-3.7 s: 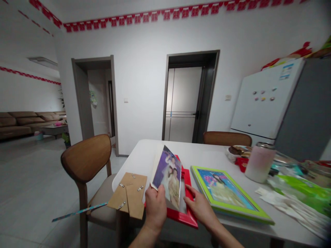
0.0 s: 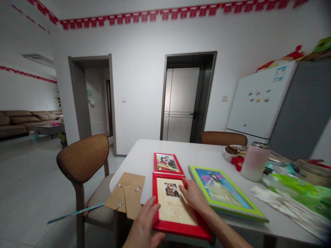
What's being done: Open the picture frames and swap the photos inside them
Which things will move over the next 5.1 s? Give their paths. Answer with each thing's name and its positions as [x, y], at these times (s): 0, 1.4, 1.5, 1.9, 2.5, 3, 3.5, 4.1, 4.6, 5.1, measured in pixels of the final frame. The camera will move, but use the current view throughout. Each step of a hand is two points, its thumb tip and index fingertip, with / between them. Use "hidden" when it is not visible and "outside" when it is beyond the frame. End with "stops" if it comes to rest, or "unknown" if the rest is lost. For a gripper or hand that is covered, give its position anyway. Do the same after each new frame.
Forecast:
larger red picture frame: [177, 203] [175, 200] [174, 199] [175, 199] [176, 199] [174, 199] [174, 198] [175, 201] [176, 203] [181, 182]
purple wedding photo: [175, 200] hidden hidden hidden hidden hidden hidden hidden hidden [183, 175]
larger brown backing board: [127, 193] [175, 198] [174, 197] [174, 197] [175, 197] [173, 195] [175, 193] [172, 201] [175, 201] hidden
left hand: [153, 234]/[158, 204] [172, 220]/[170, 204] [173, 221]/[170, 204] [175, 236]/[170, 213] [176, 234]/[168, 204] [175, 235]/[170, 215] [174, 236]/[169, 208] [173, 241]/[169, 216] [179, 245]/[178, 215] [186, 189]/[178, 179]
right hand: [181, 185]/[180, 181] [190, 217]/[185, 207] [190, 217]/[185, 207] [184, 199]/[180, 196] [181, 196]/[184, 199] [180, 223]/[172, 222] [168, 197]/[161, 195] [167, 182]/[165, 182] [174, 176]/[173, 179] [193, 192]/[185, 185]

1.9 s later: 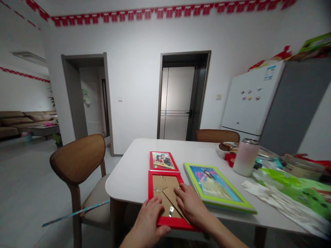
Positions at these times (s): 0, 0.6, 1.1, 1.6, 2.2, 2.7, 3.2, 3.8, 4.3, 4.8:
larger red picture frame: [169, 196] [170, 196] [168, 196] [168, 195] [169, 198] [171, 200] [174, 179] [215, 181] stops
smaller red picture frame: [163, 161] [163, 161] [163, 161] [163, 161] [163, 161] [163, 161] [163, 161] [163, 161] [165, 159] [166, 183]
purple wedding photo: hidden hidden hidden hidden hidden hidden [176, 172] [215, 179] stops
photo of couple in red and black: [163, 161] [163, 161] [163, 161] [163, 161] [163, 161] [163, 161] [163, 161] [163, 161] [164, 158] [166, 181]
left hand: [169, 231]/[165, 209] [170, 230]/[163, 201] [169, 231]/[164, 212] [168, 232]/[163, 205] [167, 236]/[163, 213] [173, 240]/[172, 211] [178, 186]/[171, 177] [202, 196]/[201, 184] [167, 192]/[164, 180] [172, 216]/[173, 194]
right hand: [178, 196]/[175, 192] [175, 192]/[178, 196] [173, 219]/[166, 219] [162, 194]/[156, 192] [162, 180]/[161, 180] [169, 173]/[168, 177] [186, 188]/[179, 182] [234, 183]/[226, 177] [167, 176]/[162, 166] [181, 208]/[171, 204]

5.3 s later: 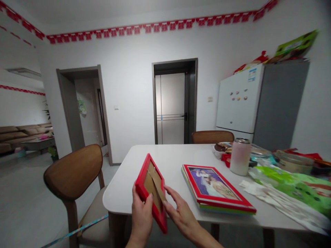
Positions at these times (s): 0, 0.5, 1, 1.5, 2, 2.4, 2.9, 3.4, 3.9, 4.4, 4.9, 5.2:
smaller red picture frame: [153, 191] [160, 201] [161, 201] [163, 204] [162, 204] [161, 204] [163, 203] [162, 203] [163, 199] [162, 194] [163, 196] [163, 202]
photo of couple in red and black: hidden hidden hidden hidden hidden hidden hidden hidden [162, 198] [161, 191] [144, 191] [140, 203]
smaller brown backing board: [154, 188] [152, 199] [152, 195] [155, 202] [152, 202] [150, 204] [151, 203] [151, 193] [123, 196] [106, 197] stops
left hand: [150, 193]/[142, 181] [149, 224]/[141, 206] [160, 236]/[155, 212] [159, 236]/[154, 209] [160, 236]/[156, 216] [162, 241]/[158, 223] [162, 236]/[157, 216] [156, 218]/[151, 195] [116, 197]/[116, 189] [149, 204]/[145, 187] [133, 187]/[134, 179] [121, 203]/[117, 198]
right hand: [166, 202]/[164, 187] [170, 217]/[162, 207] [160, 216]/[156, 216] [175, 196]/[172, 200] [164, 194]/[162, 194] [153, 188]/[154, 191] [160, 187]/[159, 183] [165, 197]/[162, 193] [176, 199]/[176, 192] [175, 190]/[177, 177] [176, 193]/[175, 180] [179, 200]/[177, 190]

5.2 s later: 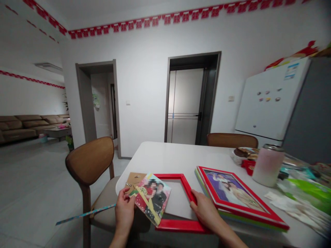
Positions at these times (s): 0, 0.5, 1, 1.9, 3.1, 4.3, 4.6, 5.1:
smaller red picture frame: [176, 200] [174, 201] [173, 201] [175, 201] [175, 201] [169, 193] [171, 197] [171, 199]
photo of couple in red and black: [153, 198] [154, 200] [143, 180] [174, 196] [175, 197] hidden hidden hidden
smaller brown backing board: [134, 183] [134, 183] [134, 183] [134, 183] [140, 181] [170, 191] [170, 196] [170, 197]
left hand: [135, 194]/[131, 189] [143, 226]/[149, 200] [139, 184]/[141, 178] [162, 217]/[161, 197] [131, 192]/[134, 188] [162, 224]/[167, 211] [169, 231]/[168, 211] [170, 229]/[167, 205]
right hand: [194, 200]/[191, 191] [195, 204]/[188, 193] [181, 199]/[178, 188] [184, 188]/[178, 185] [145, 192]/[144, 183] [180, 206]/[177, 199] [181, 197]/[177, 194] [182, 198]/[180, 200]

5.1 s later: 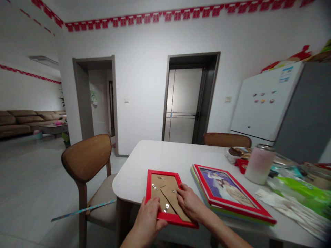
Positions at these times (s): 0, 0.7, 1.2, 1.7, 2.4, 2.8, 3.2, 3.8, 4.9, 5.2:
smaller red picture frame: [168, 196] [167, 194] [167, 195] [168, 198] [168, 202] [165, 189] [182, 169] [232, 185] [175, 159] [175, 159]
photo of couple in red and black: hidden hidden hidden hidden hidden hidden [183, 167] [229, 183] hidden hidden
smaller brown backing board: [167, 194] [166, 191] [166, 190] [166, 193] [165, 203] [165, 187] hidden hidden hidden hidden
left hand: [165, 225]/[163, 202] [165, 223]/[163, 203] [164, 222]/[162, 204] [164, 227]/[163, 205] [166, 242]/[163, 208] [167, 210]/[172, 196] [178, 172]/[164, 162] [220, 197]/[213, 188] [181, 155]/[168, 138] [169, 145]/[176, 156]
right hand: [178, 195]/[176, 197] [169, 216]/[162, 214] [171, 212]/[164, 215] [157, 188]/[155, 193] [164, 177]/[164, 179] [185, 180]/[184, 178] [190, 181]/[189, 171] [255, 194]/[245, 190] [185, 155]/[190, 136] [192, 148]/[183, 157]

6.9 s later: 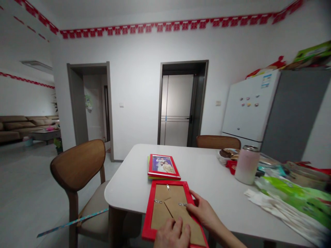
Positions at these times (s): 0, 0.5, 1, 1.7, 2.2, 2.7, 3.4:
smaller red picture frame: [171, 209] [171, 208] [168, 208] [168, 208] [165, 203] [167, 204] [168, 204]
smaller brown backing board: [171, 206] [171, 207] [167, 206] [166, 209] [163, 198] [165, 198] [134, 193]
left hand: [186, 240]/[188, 224] outside/[168, 214] outside/[163, 217] outside/[162, 213] [161, 238]/[161, 213] [160, 238]/[159, 204] [123, 194]/[123, 187]
right hand: [187, 203]/[185, 188] [185, 202]/[180, 201] [171, 196]/[169, 192] [163, 188]/[160, 186] [169, 218]/[165, 218] [174, 206]/[168, 195] [185, 201]/[183, 193]

